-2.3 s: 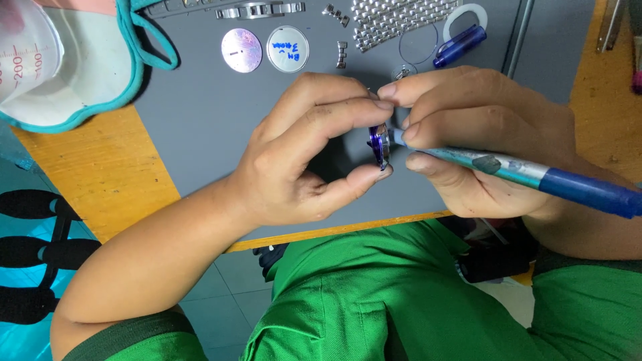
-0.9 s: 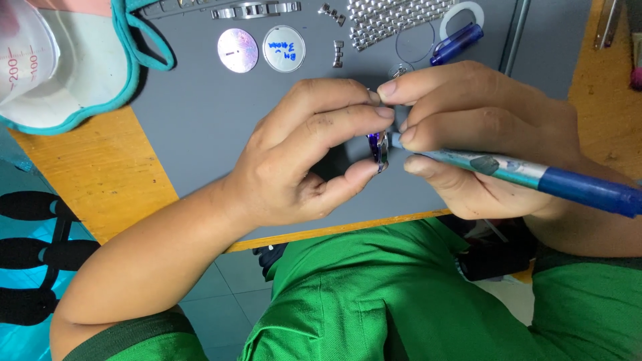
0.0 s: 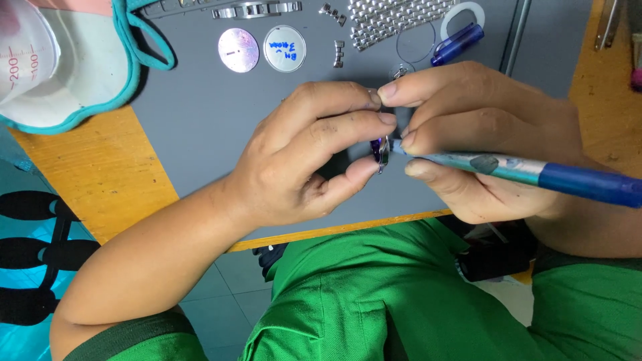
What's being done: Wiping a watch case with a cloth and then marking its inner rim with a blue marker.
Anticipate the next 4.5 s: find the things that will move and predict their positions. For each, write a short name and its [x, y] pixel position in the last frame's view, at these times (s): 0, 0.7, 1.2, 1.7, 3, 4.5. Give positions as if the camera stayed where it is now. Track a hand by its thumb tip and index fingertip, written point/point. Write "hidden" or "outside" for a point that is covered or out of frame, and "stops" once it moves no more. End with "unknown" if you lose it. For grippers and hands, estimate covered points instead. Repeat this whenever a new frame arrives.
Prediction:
silver watch case with blue ink: [381, 148] [382, 150] [383, 151] [381, 148] [381, 142] [380, 133]
blue and silver marker pen: [517, 170] [517, 172] [512, 182] [535, 130] [471, 104] [516, 118]
left hand: [372, 160]/[386, 122] [369, 161]/[387, 125] [370, 160]/[389, 125] [371, 161]/[381, 117] [383, 173]/[387, 120] [381, 165]/[382, 111]
right hand: [411, 160]/[413, 140] [411, 163]/[412, 141] [410, 163]/[408, 143] [454, 132]/[459, 107] [403, 155]/[435, 65] [442, 127]/[425, 112]

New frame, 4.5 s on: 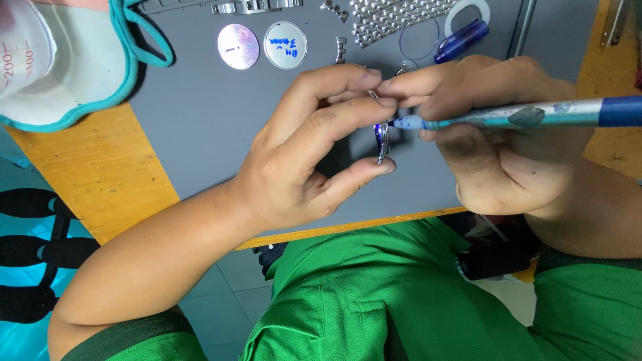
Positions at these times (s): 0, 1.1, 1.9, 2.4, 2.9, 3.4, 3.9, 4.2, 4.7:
silver watch case with blue ink: [381, 131] [381, 135] [387, 145] [385, 139] [386, 147] [395, 141] [389, 155] [384, 146] [386, 150]
blue and silver marker pen: [522, 115] [517, 125] [532, 126] [525, 144] [538, 123] [461, 114] [519, 94] [536, 103] [519, 129]
left hand: [382, 164]/[383, 108] [381, 164]/[387, 110] [379, 170]/[393, 125] [376, 166]/[395, 132] [378, 162]/[384, 138] [386, 161]/[400, 150] [381, 166]/[387, 127] [373, 160]/[375, 126] [372, 164]/[382, 128]
right hand: [445, 124]/[428, 110] [427, 138]/[408, 111] [435, 148]/[419, 122] [430, 150]/[415, 131] [467, 134]/[447, 115] [401, 163]/[416, 95] [461, 126]/[474, 50] [496, 108]/[464, 86] [439, 142]/[423, 118]

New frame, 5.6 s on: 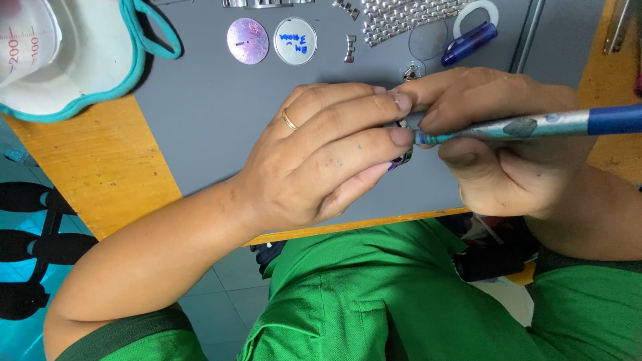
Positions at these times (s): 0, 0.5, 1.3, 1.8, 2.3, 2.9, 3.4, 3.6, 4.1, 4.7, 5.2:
silver watch case with blue ink: [403, 150] [405, 140] [407, 151] [401, 141] [404, 137] [406, 138] [408, 137] [409, 138] [410, 139] stops
blue and silver marker pen: [532, 126] [531, 117] [480, 115] [470, 120] [595, 65] [555, 105] [551, 113] [554, 114] [554, 121] [562, 112] [560, 118]
left hand: [389, 156]/[401, 136] [383, 160]/[406, 142] [391, 162]/[396, 146] [395, 172]/[400, 137] [400, 167]/[396, 129] [396, 164]/[397, 134] [395, 162]/[400, 137] [394, 163]/[402, 137] [394, 162]/[400, 137] [395, 161]/[402, 138] [396, 156]/[404, 141]
right hand: [453, 146]/[433, 120] [462, 133]/[440, 122] [430, 174]/[444, 79] [412, 174]/[441, 91] [548, 74]/[537, 41] [503, 116]/[467, 99] [481, 131]/[454, 112] [475, 136]/[453, 114] [468, 138]/[445, 121] [478, 137]/[449, 125] [474, 140]/[449, 127]

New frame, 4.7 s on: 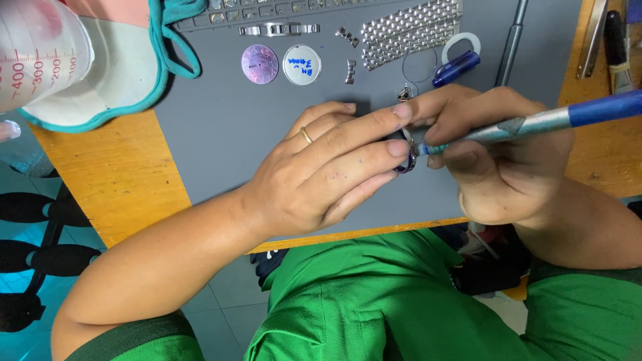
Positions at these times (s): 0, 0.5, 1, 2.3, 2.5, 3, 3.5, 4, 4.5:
silver watch case with blue ink: [405, 148] [407, 150] [409, 147] [404, 158] [403, 151] [401, 153] [394, 154] [392, 161] [390, 161]
blue and silver marker pen: [530, 124] [528, 129] [520, 124] [539, 102] [464, 125] [464, 119] [473, 135] [469, 133] [530, 117]
left hand: [391, 168]/[396, 146] [392, 164]/[399, 149] [381, 162]/[407, 156] [368, 170]/[413, 173] [389, 168]/[405, 164] [377, 167]/[413, 165] [384, 171]/[396, 123] [385, 174]/[393, 134] [379, 160]/[394, 131]
right hand: [461, 145]/[437, 136] [458, 148]/[438, 138] [458, 146]/[439, 139] [502, 115]/[489, 87] [438, 163]/[446, 95] [403, 184]/[431, 106] [402, 192]/[432, 115] [403, 201]/[432, 111] [528, 116]/[473, 102]

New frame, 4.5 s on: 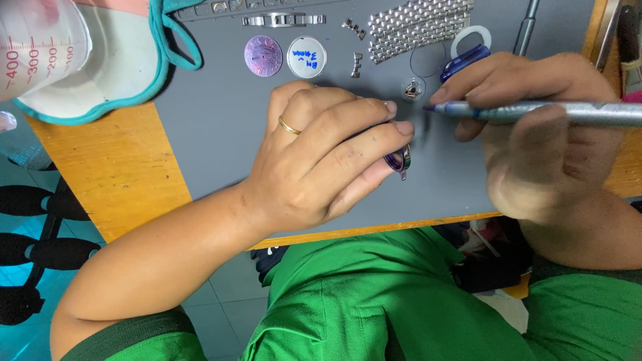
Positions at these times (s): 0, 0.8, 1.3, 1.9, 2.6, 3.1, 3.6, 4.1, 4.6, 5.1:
silver watch case with blue ink: [398, 157] [402, 159] [402, 164] [403, 169] [404, 171] [398, 168] [413, 124] [408, 133] [403, 138] [399, 140]
blue and silver marker pen: [547, 113] [525, 141] [523, 138] [525, 136] [527, 133] [480, 125] [483, 112] [482, 127] [471, 133] [569, 123]
left hand: [387, 156]/[403, 127] [381, 155]/[408, 136] [383, 151]/[415, 140] [384, 158]/[417, 145] [389, 158]/[419, 149] [380, 152]/[412, 149] [413, 171]/[401, 88] [396, 158]/[401, 91] [389, 159]/[400, 100] [397, 156]/[395, 101]
right hand: [546, 112]/[485, 98] [453, 152]/[445, 137] [448, 152]/[444, 137] [451, 153]/[444, 136] [453, 150]/[445, 140] [435, 162]/[450, 100] [412, 168]/[466, 86] [411, 177]/[471, 105] [403, 172]/[450, 111] [509, 109]/[527, 74]

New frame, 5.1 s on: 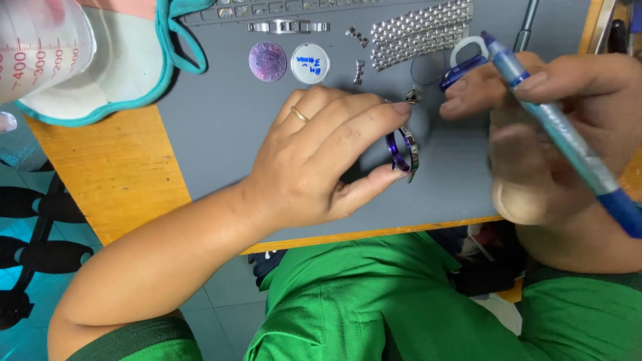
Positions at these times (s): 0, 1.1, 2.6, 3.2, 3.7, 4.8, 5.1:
silver watch case with blue ink: [402, 149] [406, 156] [411, 167] [404, 167] [418, 169] [402, 171] [402, 160]
blue and silver marker pen: [564, 135] [526, 137] [528, 127] [536, 116] [590, 195] [466, 165] [463, 157]
left hand: [401, 164]/[399, 112] [391, 156]/[407, 119] [377, 146]/[420, 138] [382, 158]/[412, 135] [399, 213]/[441, 138] [378, 145]/[413, 185] [380, 130]/[406, 180]
right hand: [507, 122]/[524, 88] [456, 154]/[442, 130] [457, 153]/[447, 134] [491, 135]/[470, 126] [539, 195]/[537, 172] [391, 212]/[436, 151] [392, 210]/[432, 132]

